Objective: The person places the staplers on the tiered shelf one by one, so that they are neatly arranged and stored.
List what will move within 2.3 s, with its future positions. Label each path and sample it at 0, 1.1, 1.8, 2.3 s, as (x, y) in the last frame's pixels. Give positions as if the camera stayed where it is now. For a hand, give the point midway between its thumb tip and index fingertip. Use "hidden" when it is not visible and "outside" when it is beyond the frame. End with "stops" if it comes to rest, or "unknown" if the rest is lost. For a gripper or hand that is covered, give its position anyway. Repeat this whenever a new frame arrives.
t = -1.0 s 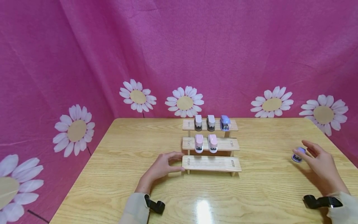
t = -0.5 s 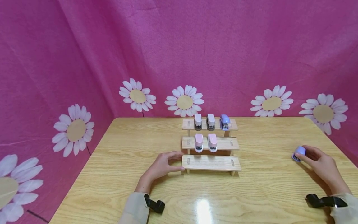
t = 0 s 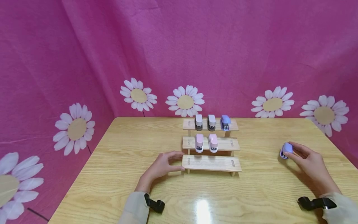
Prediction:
small blue stapler: (286, 151) (242, 143) (230, 144) (229, 143)
right hand: (284, 145) (242, 140) (229, 140) (228, 139)

